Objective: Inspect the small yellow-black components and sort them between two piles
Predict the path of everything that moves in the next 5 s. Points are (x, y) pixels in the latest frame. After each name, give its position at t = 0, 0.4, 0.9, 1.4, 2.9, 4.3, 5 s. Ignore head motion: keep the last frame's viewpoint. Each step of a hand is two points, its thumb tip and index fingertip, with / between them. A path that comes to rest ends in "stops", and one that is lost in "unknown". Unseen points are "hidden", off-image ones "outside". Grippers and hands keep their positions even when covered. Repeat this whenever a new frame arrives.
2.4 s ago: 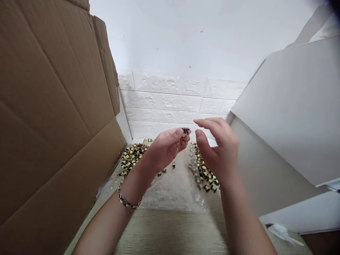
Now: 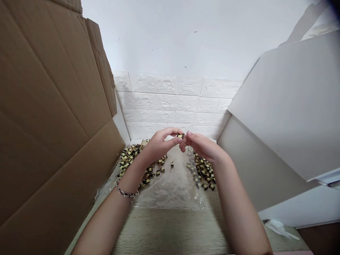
left hand: (182, 138)/(184, 135) (182, 135)/(183, 132) (182, 134)/(182, 130) (182, 135)/(183, 131) (182, 136)/(182, 132) (188, 142)/(187, 135) (178, 132)/(188, 134)
right hand: (187, 132)/(182, 147) (189, 126)/(185, 143) (188, 122)/(187, 140) (187, 124)/(188, 140) (187, 125)/(186, 140) (191, 137)/(189, 138) (189, 144)/(186, 138)

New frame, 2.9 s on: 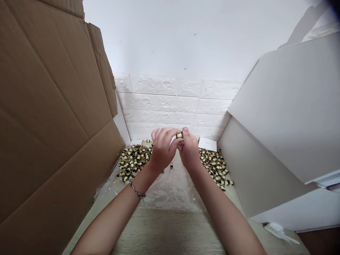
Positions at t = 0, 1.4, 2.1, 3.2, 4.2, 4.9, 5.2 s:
left hand: (181, 137)/(181, 133) (186, 143)/(185, 136) (176, 133)/(186, 135) (176, 134)/(182, 132) (175, 131)/(181, 136) stops
right hand: (186, 126)/(185, 141) (189, 138)/(187, 139) (187, 145)/(183, 139) (181, 145)/(179, 135) (184, 138)/(181, 134) (186, 137)/(183, 138) (186, 136)/(184, 138)

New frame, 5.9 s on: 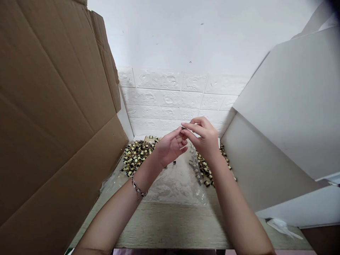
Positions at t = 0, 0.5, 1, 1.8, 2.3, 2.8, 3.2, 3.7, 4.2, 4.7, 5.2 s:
left hand: (180, 128)/(185, 133) (180, 128)/(186, 133) (180, 130)/(185, 130) (189, 136)/(185, 125) (187, 134)/(185, 126) (186, 133)/(184, 127) stops
right hand: (185, 130)/(182, 125) (184, 131)/(180, 128) (187, 125)/(185, 126) (187, 122)/(187, 126) (184, 124)/(185, 129) (183, 124)/(182, 130) (183, 126)/(183, 128) (185, 125)/(183, 125) (197, 117)/(185, 124) (196, 123)/(193, 125) (194, 125)/(192, 128)

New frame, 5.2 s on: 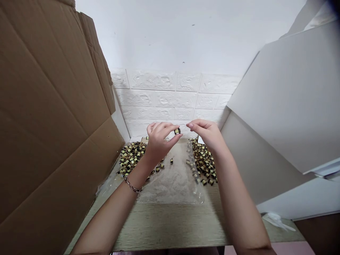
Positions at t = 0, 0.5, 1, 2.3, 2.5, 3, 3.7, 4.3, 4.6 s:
right hand: (189, 124)/(187, 127) (189, 124)/(187, 128) (188, 125)/(187, 129) (190, 122)/(192, 129) (195, 119)/(193, 124) (186, 122)/(185, 130) (181, 125)/(181, 131) (180, 124)/(180, 127) (185, 123)/(182, 124)

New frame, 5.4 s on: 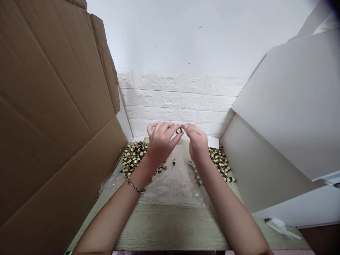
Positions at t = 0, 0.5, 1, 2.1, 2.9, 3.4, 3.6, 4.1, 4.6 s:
right hand: (185, 126)/(183, 127) (185, 127)/(184, 130) (186, 126)/(184, 128) (186, 126)/(184, 128) (186, 126)/(184, 130) (186, 126)/(184, 129) (186, 126)/(184, 128) (188, 125)/(188, 133) (187, 126)/(188, 133)

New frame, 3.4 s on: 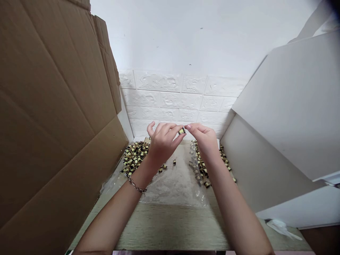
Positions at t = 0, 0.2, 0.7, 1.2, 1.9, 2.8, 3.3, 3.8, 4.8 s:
small yellow-black component: (182, 131) (182, 131) (184, 132) (184, 132) (178, 135) (178, 131) (175, 129) (181, 133) (183, 133)
left hand: (184, 133)/(183, 129) (184, 133)/(183, 129) (185, 135)/(185, 129) (186, 136)/(184, 131) (180, 138)/(176, 137) (178, 134)/(177, 131) (177, 131)/(177, 127) (182, 132)/(189, 132) (183, 133)/(191, 136)
right hand: (187, 126)/(185, 129) (187, 126)/(185, 128) (189, 125)/(189, 133) (188, 126)/(189, 133) (179, 132)/(182, 136) (178, 133)/(179, 135) (179, 135)/(179, 138) (188, 131)/(188, 131) (188, 133)/(185, 134)

